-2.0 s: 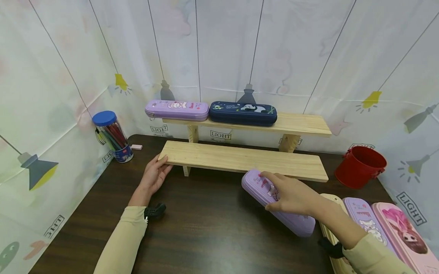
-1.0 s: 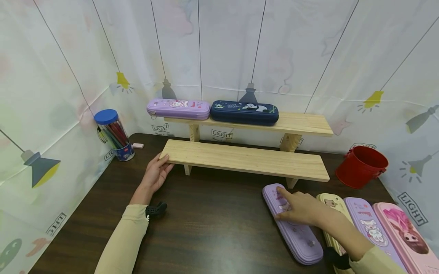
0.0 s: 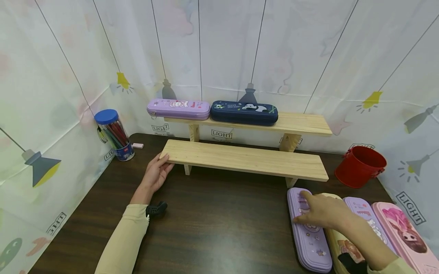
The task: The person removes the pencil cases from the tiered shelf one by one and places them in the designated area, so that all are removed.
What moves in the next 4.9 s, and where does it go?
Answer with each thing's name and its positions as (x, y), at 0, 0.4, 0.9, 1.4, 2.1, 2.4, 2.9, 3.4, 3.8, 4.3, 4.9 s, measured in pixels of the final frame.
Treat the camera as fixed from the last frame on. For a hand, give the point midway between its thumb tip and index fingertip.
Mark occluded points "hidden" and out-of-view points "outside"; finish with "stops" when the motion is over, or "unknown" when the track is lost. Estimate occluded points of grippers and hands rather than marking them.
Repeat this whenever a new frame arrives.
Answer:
navy panda pencil case: (244, 112) (244, 112) (244, 112) (244, 112) (244, 112) (243, 112) (244, 116) (246, 121) (249, 127) (248, 152) (246, 182)
right hand: (302, 204) (297, 197) (284, 176) (269, 148) (251, 114) (250, 115) (251, 116) (253, 119) (253, 124) (252, 147) (249, 178)

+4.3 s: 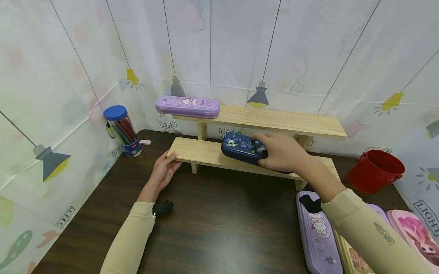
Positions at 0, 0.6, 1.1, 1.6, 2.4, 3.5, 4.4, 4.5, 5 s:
navy panda pencil case: (258, 153) (255, 184) (252, 203) (259, 209) (272, 215) (287, 221) (284, 223) stops
right hand: (261, 148) (258, 179) (254, 198) (257, 201) (270, 199) (282, 200) (237, 160) (234, 154) (227, 127)

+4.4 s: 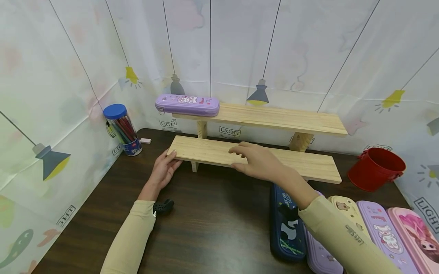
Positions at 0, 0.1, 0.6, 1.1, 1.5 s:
right hand: (237, 159) (234, 152) (227, 125) (218, 113) (216, 112)

